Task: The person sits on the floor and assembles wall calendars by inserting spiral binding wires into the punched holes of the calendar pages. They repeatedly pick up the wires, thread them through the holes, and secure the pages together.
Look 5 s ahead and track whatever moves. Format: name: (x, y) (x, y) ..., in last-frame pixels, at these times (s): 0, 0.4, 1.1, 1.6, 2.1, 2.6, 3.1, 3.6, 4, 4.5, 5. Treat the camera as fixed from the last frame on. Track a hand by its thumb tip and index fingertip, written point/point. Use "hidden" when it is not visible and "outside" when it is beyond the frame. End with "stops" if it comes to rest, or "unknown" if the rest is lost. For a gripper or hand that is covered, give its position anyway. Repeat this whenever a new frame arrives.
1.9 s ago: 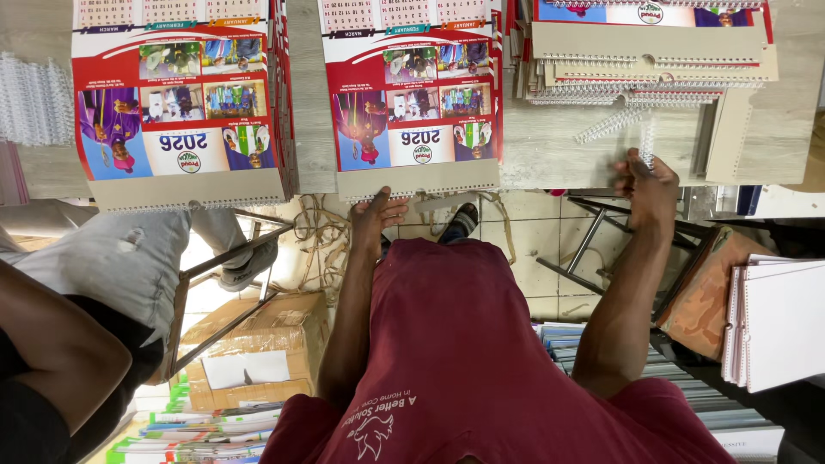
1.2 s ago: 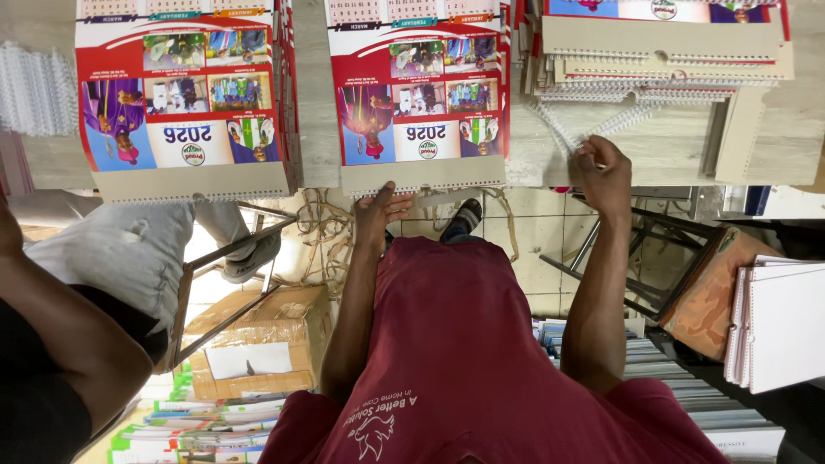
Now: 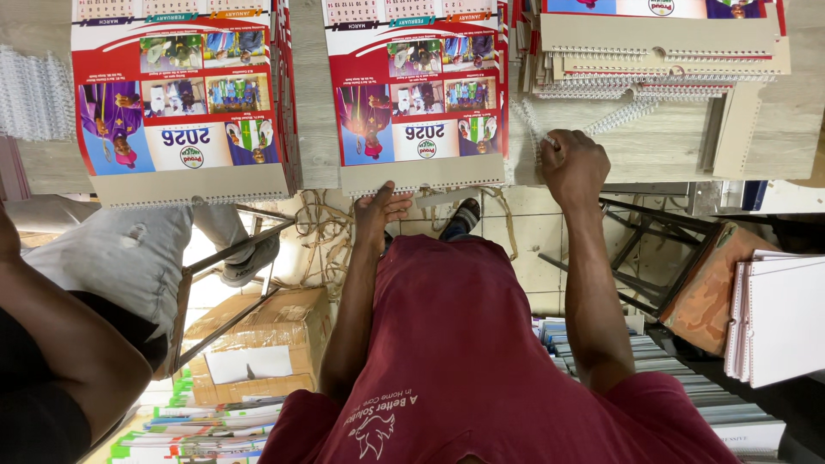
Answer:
2026 wall calendar: (416, 90) (415, 87) (411, 92) (408, 95) (408, 92) (411, 90) (411, 87) (409, 80) (417, 81) (415, 70) outside
white spiral binding wire: (547, 142) (535, 147) (455, 186) (448, 187) (450, 183) (464, 181) (462, 185) (462, 183) (469, 179) (490, 186) outside
left hand: (393, 181)/(400, 198) (393, 181)/(401, 191) (406, 187)/(408, 191) (413, 184)/(414, 186) (418, 182)/(416, 186) (428, 183)/(419, 195) (440, 179)/(437, 190) (439, 178)/(432, 189) (409, 176)/(413, 183) (380, 203)/(379, 202) outside
right hand: (544, 143)/(548, 137) (546, 151)/(535, 149) (442, 192)/(460, 190) (430, 188)/(433, 209) (430, 188)/(432, 210) (445, 180)/(447, 188) (474, 176)/(480, 189) (484, 166)/(482, 181) (471, 169)/(468, 193) (494, 175)/(484, 210) outside

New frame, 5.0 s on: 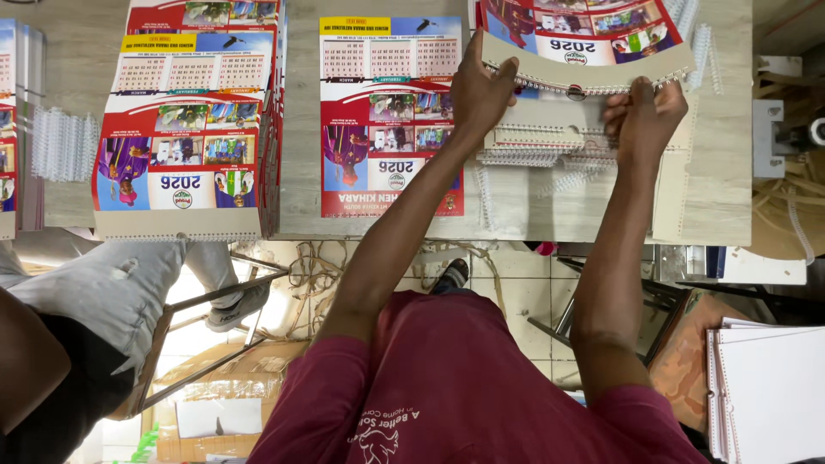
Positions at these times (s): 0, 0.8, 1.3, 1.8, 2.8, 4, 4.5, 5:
2026 wall calendar: (580, 39) (574, 39) (551, 74) stops
white spiral binding wire: (632, 88) (622, 71) (619, 86) stops
left hand: (513, 59)/(476, 27) (518, 54)/(512, 54) (465, 62)/(460, 64) (426, 196)/(430, 193) (431, 193)/(429, 192) (430, 166)/(429, 172) (413, 165)/(408, 160) (373, 154)/(349, 149)
right hand: (638, 79)/(646, 97) (634, 61)/(651, 55) (571, 160)/(545, 170) (451, 219)/(457, 221) (448, 203)/(457, 221) (435, 214)/(458, 241) (429, 237)/(445, 199) (356, 256)/(352, 216)

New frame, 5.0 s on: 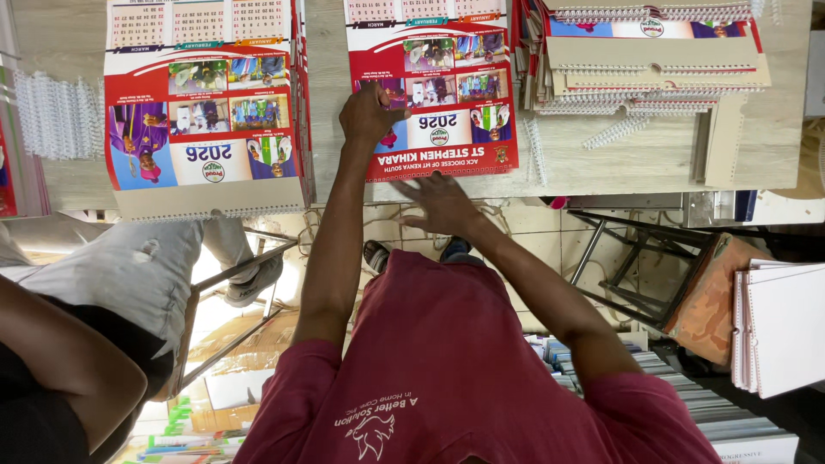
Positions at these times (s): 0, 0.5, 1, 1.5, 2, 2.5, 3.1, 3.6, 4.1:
2026 wall calendar: (432, 80) (431, 72) (436, 96) (433, 96) (431, 98) (430, 98) (434, 106) stops
punched cardboard strip: (724, 139) (724, 139) (724, 139) (721, 149) (719, 151) (816, 113) (460, 186) (443, 190) (448, 188)
left hand: (410, 111)/(385, 105) (397, 115)/(381, 124) (386, 201)/(392, 204) (385, 202)/(388, 203) (384, 203)/(388, 205) (382, 201)/(389, 204) (376, 199)/(383, 204) stops
right hand: (399, 223)/(391, 181) (396, 213)/(417, 157) (503, 201)/(493, 196) (708, 160)/(721, 183) (680, 174)/(720, 169) (790, 190)/(794, 185) (509, 184)/(508, 173) (487, 182)/(487, 173) (548, 153)/(545, 149)

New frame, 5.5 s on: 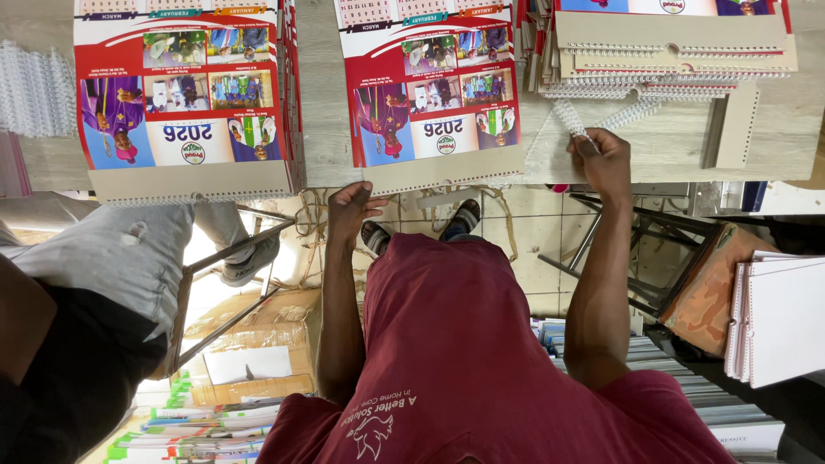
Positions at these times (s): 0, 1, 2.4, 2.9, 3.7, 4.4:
punched cardboard strip: (445, 171) (443, 169) (443, 168) (442, 168) (443, 169) (418, 174)
white spiral binding wire: (574, 125) (558, 137) (393, 193) (395, 187) (403, 189) (371, 186)
white spiral binding wire: (565, 113) (562, 115) (553, 137) stops
left hand: (368, 184)/(375, 189) (367, 184)/(376, 188) (371, 183)/(380, 186) (381, 189)/(379, 183) (382, 187)/(379, 178) (394, 176)/(394, 196)
right hand: (581, 140)/(570, 143) (537, 150)/(541, 156) (386, 197)/(390, 194) (403, 189)/(399, 194) (436, 176)/(443, 191) (547, 136)/(557, 132)

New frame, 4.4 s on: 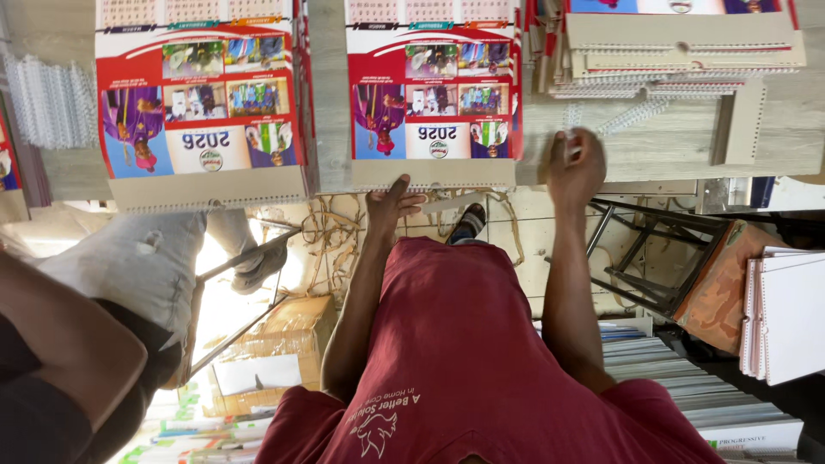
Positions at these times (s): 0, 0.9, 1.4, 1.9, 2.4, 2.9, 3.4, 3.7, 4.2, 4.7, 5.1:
white spiral binding wire: (571, 131) (587, 125) (589, 134) (575, 158) (501, 194) (486, 182) (485, 179) (482, 175) (486, 175) (477, 176) (478, 174)
left hand: (410, 177)/(409, 197) (411, 173)/(412, 194) (409, 171)/(401, 193) (418, 178)/(408, 189) (423, 177)/(427, 178) (422, 176)/(427, 179) (432, 179)/(433, 180) (448, 178)/(441, 184) (459, 177)/(453, 181) (454, 175)/(448, 183) (405, 186)/(429, 175)
right hand: (560, 134)/(569, 130) (597, 136)/(597, 129) (586, 141)/(604, 116) (573, 168)/(579, 157) (501, 189)/(473, 208) (460, 188)/(458, 185) (460, 182)/(463, 178) (466, 180)/(470, 209) (467, 171)/(477, 182) (504, 161)/(500, 177) (487, 164)/(474, 180)

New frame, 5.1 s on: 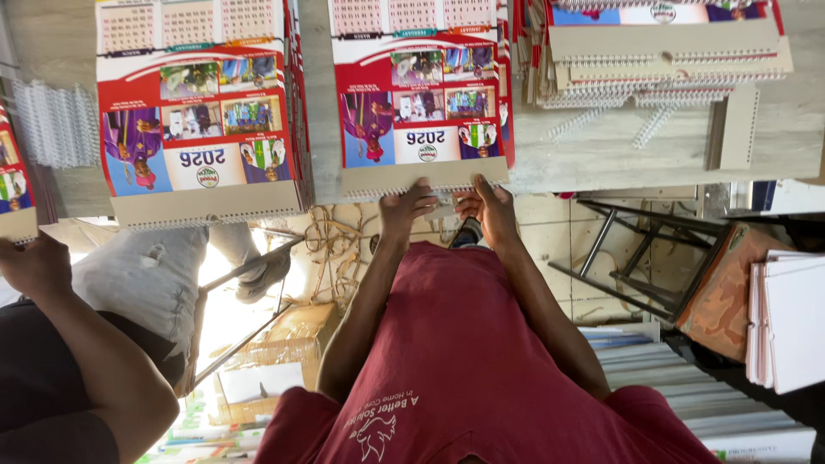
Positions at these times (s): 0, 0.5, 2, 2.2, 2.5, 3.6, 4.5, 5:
2026 wall calendar: (419, 93) (399, 97) outside stops
2026 wall calendar: hidden (514, 55) (514, 55) (514, 55) (437, 64) (444, 98) (426, 97) (421, 91)
punched cardboard strip: (424, 178) (419, 190) outside stops
white spiral binding wire: (380, 195) (384, 216) (606, 4) stops
white spiral binding wire: (469, 187) (466, 192) (722, 1) stops
left hand: (398, 200)/(422, 188) (368, 213)/(367, 217) (480, 100)/(468, 135) (479, 139)/(466, 158) (489, 138)/(475, 151) (494, 119)/(487, 115) (478, 120)/(481, 125) (481, 117)/(483, 121)
right hand: (476, 177)/(465, 193) (471, 183)/(471, 208) (534, 168)/(529, 164) (507, 174)/(511, 172) (498, 164)/(499, 181) (488, 172)/(495, 179) (514, 165)/(508, 162) (482, 163)/(493, 152)

